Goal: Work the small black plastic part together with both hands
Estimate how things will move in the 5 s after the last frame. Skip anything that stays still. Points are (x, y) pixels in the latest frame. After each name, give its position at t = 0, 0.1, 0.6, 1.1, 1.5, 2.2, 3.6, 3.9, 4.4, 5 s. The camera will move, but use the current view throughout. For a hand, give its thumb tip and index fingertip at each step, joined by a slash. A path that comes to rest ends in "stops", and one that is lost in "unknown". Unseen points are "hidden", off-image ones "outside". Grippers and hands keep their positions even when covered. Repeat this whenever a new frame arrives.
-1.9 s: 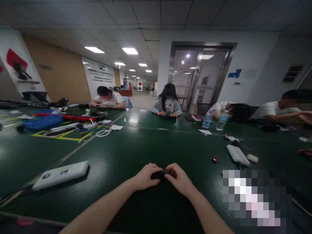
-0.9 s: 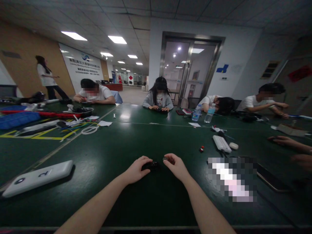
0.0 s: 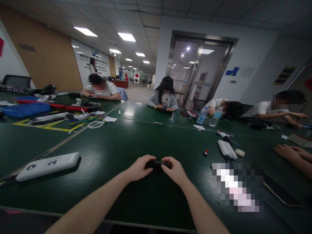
small black plastic mouse body: (153, 164) (153, 165) (152, 166) (151, 167) (137, 151) (101, 143) stops
small black plastic cover: (165, 163) (164, 165) (161, 168) (161, 168) hidden hidden hidden hidden hidden hidden
left hand: (152, 170)/(156, 159) (152, 170)/(156, 159) (152, 170)/(156, 165) (152, 171)/(157, 168) (135, 155)/(140, 151) (100, 143)/(100, 141) (102, 144)/(96, 141) (102, 144)/(96, 141) (103, 144)/(96, 143) (103, 145)/(97, 146)
right hand: (163, 166)/(161, 162) (160, 168)/(159, 164) (158, 170)/(154, 166) (157, 171)/(154, 167) (170, 160)/(169, 158) (174, 160)/(172, 158) stops

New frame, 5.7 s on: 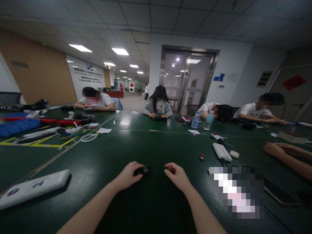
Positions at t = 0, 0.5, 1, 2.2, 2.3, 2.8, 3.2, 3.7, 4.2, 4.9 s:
small black plastic mouse body: (141, 171) (150, 178) (151, 177) (151, 178) (151, 178) (151, 178) (150, 178) (148, 178) (149, 180) (111, 155)
small black plastic cover: hidden (159, 180) (174, 164) (172, 166) (172, 166) (172, 168) (169, 169) (160, 179) (159, 180) hidden
left hand: (139, 174)/(142, 166) (150, 185)/(156, 175) (149, 184)/(154, 172) (149, 185)/(155, 172) (149, 185)/(155, 173) (149, 185)/(155, 173) (149, 185)/(155, 172) (149, 185)/(153, 173) (149, 185)/(153, 179) (112, 157)/(115, 153)
right hand: (166, 171)/(164, 167) (156, 185)/(153, 181) (171, 165)/(171, 163) (169, 168)/(169, 166) (168, 168)/(168, 167) (169, 170)/(169, 166) (166, 171)/(166, 168) (155, 184)/(153, 180) (155, 184)/(152, 180) (166, 170)/(165, 169)

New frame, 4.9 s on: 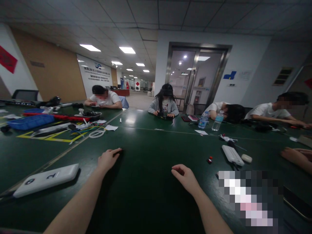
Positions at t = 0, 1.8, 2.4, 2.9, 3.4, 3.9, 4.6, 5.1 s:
small black plastic mouse body: (117, 152) (103, 152) (103, 152) (102, 152) (104, 152) (128, 155) (158, 178) (161, 178)
small black plastic cover: hidden hidden hidden hidden hidden hidden (167, 180) (181, 165)
left hand: (118, 154)/(121, 150) (103, 151)/(101, 151) (103, 152)/(101, 150) (104, 152)/(97, 152) (106, 153)/(100, 154) (129, 158)/(126, 153) (158, 183)/(163, 172) (159, 183)/(163, 173)
right hand: (172, 171)/(171, 169) (173, 172)/(171, 171) (174, 172)/(171, 171) (173, 172)/(171, 171) (174, 172)/(171, 171) (173, 172)/(171, 171) (164, 185)/(162, 179) (176, 165)/(176, 162)

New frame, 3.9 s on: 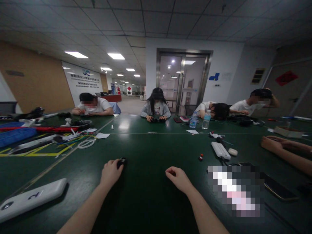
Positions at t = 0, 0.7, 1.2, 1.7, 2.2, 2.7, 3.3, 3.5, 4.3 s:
small black plastic mouse body: (121, 162) (152, 182) (155, 181) (153, 180) (153, 180) (153, 179) (152, 178) (151, 179) (154, 181)
small black plastic cover: hidden (161, 182) (174, 166) (175, 166) (175, 167) (172, 168) (163, 176) (161, 179) (162, 181)
left hand: (122, 165)/(119, 161) (153, 187)/(157, 176) (153, 187)/(157, 176) (151, 186)/(156, 175) (152, 187)/(156, 175) (151, 186)/(155, 172) (151, 185)/(155, 175) (151, 185)/(155, 174) (151, 186)/(157, 182)
right hand: (167, 174)/(165, 173) (158, 188)/(156, 182) (168, 167)/(169, 164) (170, 166)/(170, 162) (170, 166)/(169, 162) (167, 168)/(167, 167) (159, 181)/(159, 176) (157, 185)/(156, 180) (156, 187)/(155, 180)

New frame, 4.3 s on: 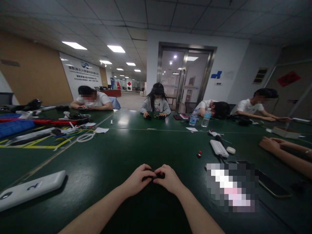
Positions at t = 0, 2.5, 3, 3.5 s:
small black plastic mouse body: (152, 176) hidden (93, 156) (94, 157)
right hand: (154, 181)/(153, 175) (168, 167)/(166, 167) stops

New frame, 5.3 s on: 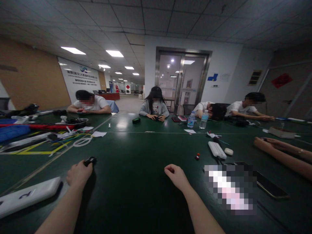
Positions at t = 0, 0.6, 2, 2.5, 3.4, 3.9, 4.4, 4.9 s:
small black plastic mouse body: (90, 162) (148, 179) stops
small black plastic cover: hidden (158, 179) (172, 164) (173, 165) (158, 178) (157, 179) stops
left hand: (92, 162)/(85, 161) (149, 184)/(152, 174) stops
right hand: (166, 170)/(164, 170) (154, 188)/(152, 177) (168, 164)/(168, 161) (168, 164)/(169, 162) (153, 182)/(152, 178) (152, 184)/(152, 181) stops

